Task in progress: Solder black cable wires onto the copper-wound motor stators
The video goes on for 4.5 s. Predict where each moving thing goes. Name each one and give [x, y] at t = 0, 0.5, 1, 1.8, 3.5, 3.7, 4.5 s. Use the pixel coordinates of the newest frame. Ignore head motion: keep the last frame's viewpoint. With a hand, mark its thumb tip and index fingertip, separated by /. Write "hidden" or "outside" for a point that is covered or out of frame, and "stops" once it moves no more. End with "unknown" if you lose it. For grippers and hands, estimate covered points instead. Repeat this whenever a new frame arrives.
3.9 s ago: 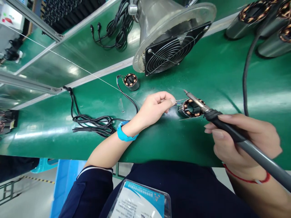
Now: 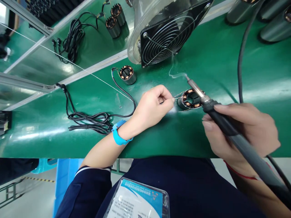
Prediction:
soldering iron: [230, 130] [212, 116] [205, 109] [212, 105] hidden [241, 151] hidden
thin solder wire: [90, 73] [86, 72] [80, 74] [80, 47] [90, 70] [93, 69] [94, 71]
left hand: [169, 101]/[169, 103] [170, 101]/[170, 102] [176, 100]/[174, 104] [182, 103]/[183, 106] [170, 101]/[173, 106] stops
right hand: [199, 121]/[210, 105] [189, 106]/[190, 85] [183, 106]/[187, 85] [185, 106]/[195, 83] unknown

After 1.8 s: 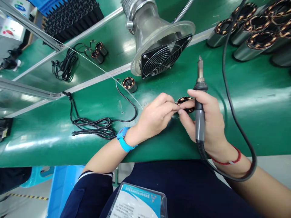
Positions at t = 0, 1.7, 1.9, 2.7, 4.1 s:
soldering iron: [200, 109] hidden [226, 146] hidden [222, 121]
thin solder wire: [95, 65] [101, 82] stops
left hand: [176, 107]/[178, 111] [167, 107]/[170, 111] stops

